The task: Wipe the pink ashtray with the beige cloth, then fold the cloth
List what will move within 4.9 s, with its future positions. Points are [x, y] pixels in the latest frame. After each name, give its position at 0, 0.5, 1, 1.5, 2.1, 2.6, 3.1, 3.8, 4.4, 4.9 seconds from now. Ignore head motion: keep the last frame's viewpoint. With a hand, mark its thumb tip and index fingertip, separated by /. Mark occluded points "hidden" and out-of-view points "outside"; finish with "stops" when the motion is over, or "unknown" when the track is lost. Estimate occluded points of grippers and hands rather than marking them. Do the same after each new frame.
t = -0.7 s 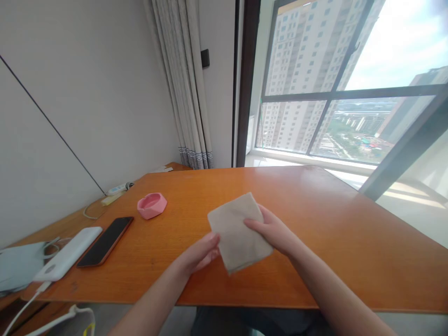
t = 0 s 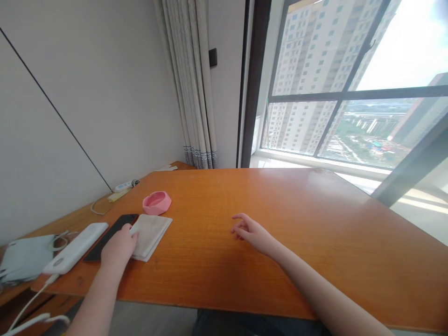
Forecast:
pink faceted ashtray: [157, 203] [157, 203] [157, 203] [157, 203] [157, 203] [157, 203] [157, 203] [199, 202] [235, 202] [238, 206]
left hand: [136, 232]/[133, 232] [232, 217]/[235, 214] [240, 218]/[246, 217] [240, 219]/[247, 217] [241, 219]/[247, 218] [241, 219]/[247, 218] [215, 196]/[216, 195] unknown
right hand: [236, 232]/[233, 222] [239, 209]/[235, 194] [240, 215]/[233, 209] [240, 216]/[233, 209] [241, 216]/[233, 210] [241, 216]/[233, 210] [238, 214]/[233, 202] [239, 215]/[232, 211] [244, 202]/[242, 196] [244, 206]/[242, 200]

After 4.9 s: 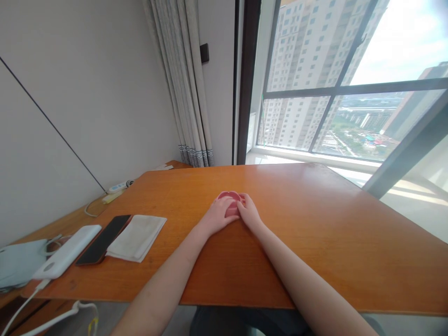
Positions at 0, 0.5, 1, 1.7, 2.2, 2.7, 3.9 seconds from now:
pink faceted ashtray: [230, 203] [228, 205] [228, 206] [226, 207] [226, 201] hidden [222, 191]
beige cloth: [137, 237] [137, 237] [151, 238] [246, 194] [233, 204] stops
left hand: [234, 212]/[234, 202] [131, 222]/[130, 222] [154, 224]/[147, 228] [225, 189]/[222, 191] [222, 200]/[222, 198] unknown
right hand: [238, 202]/[236, 196] [238, 203]/[237, 197] [237, 202]/[237, 195] [248, 191]/[246, 187] [230, 218]/[228, 212] [225, 209]/[224, 210] [225, 209]/[222, 206]

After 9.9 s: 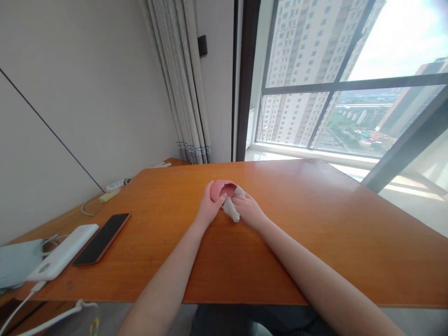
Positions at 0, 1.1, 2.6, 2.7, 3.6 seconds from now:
pink faceted ashtray: [223, 190] [224, 189] [237, 203] [236, 206] [231, 204]
beige cloth: [232, 203] [233, 203] [245, 189] [244, 192] [238, 191]
left hand: [225, 195]/[215, 182] [225, 196]/[212, 178] [227, 191]/[235, 191] [228, 192]/[237, 195] [225, 192]/[229, 187]
right hand: [230, 205]/[226, 204] [229, 207]/[222, 204] [246, 195]/[242, 198] [243, 195]/[243, 203] [236, 192]/[229, 190]

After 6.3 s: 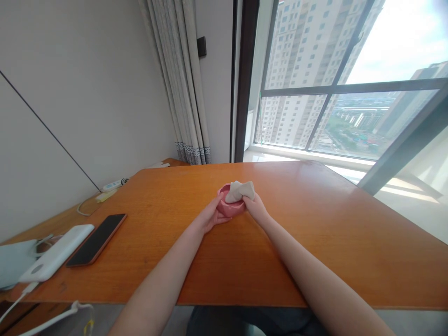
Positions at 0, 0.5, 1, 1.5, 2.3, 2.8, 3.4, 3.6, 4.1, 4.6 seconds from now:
pink faceted ashtray: [230, 202] [228, 198] [232, 201] [228, 195] [232, 205] [231, 197] [229, 196] [236, 199] [228, 198] [237, 210]
beige cloth: [240, 191] [247, 188] [248, 187] [245, 193] [243, 189] [248, 190] [248, 191] [251, 186] [246, 192] hidden
left hand: [223, 194]/[230, 197] [218, 192]/[226, 192] [216, 191]/[229, 191] [216, 191]/[216, 183] [221, 193]/[229, 195] [219, 191]/[225, 191] [221, 193]/[222, 190] [219, 192]/[230, 198] [225, 196]/[223, 196] [229, 201]/[235, 205]

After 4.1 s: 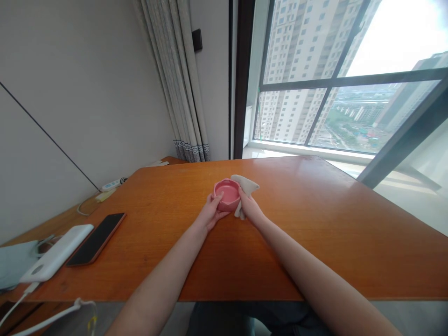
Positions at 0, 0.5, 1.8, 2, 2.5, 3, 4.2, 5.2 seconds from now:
pink faceted ashtray: [227, 195] [237, 207] [231, 197] [231, 200] [232, 201] [229, 196] [230, 193] hidden
beige cloth: [245, 189] hidden [248, 185] [246, 185] [248, 186] [248, 192] [250, 191] [236, 210]
left hand: [224, 193]/[222, 193] [228, 198]/[234, 201] [221, 191]/[228, 190] [224, 193]/[229, 192] [228, 199]/[229, 193] [219, 190]/[222, 192] [218, 189]/[223, 190] unknown

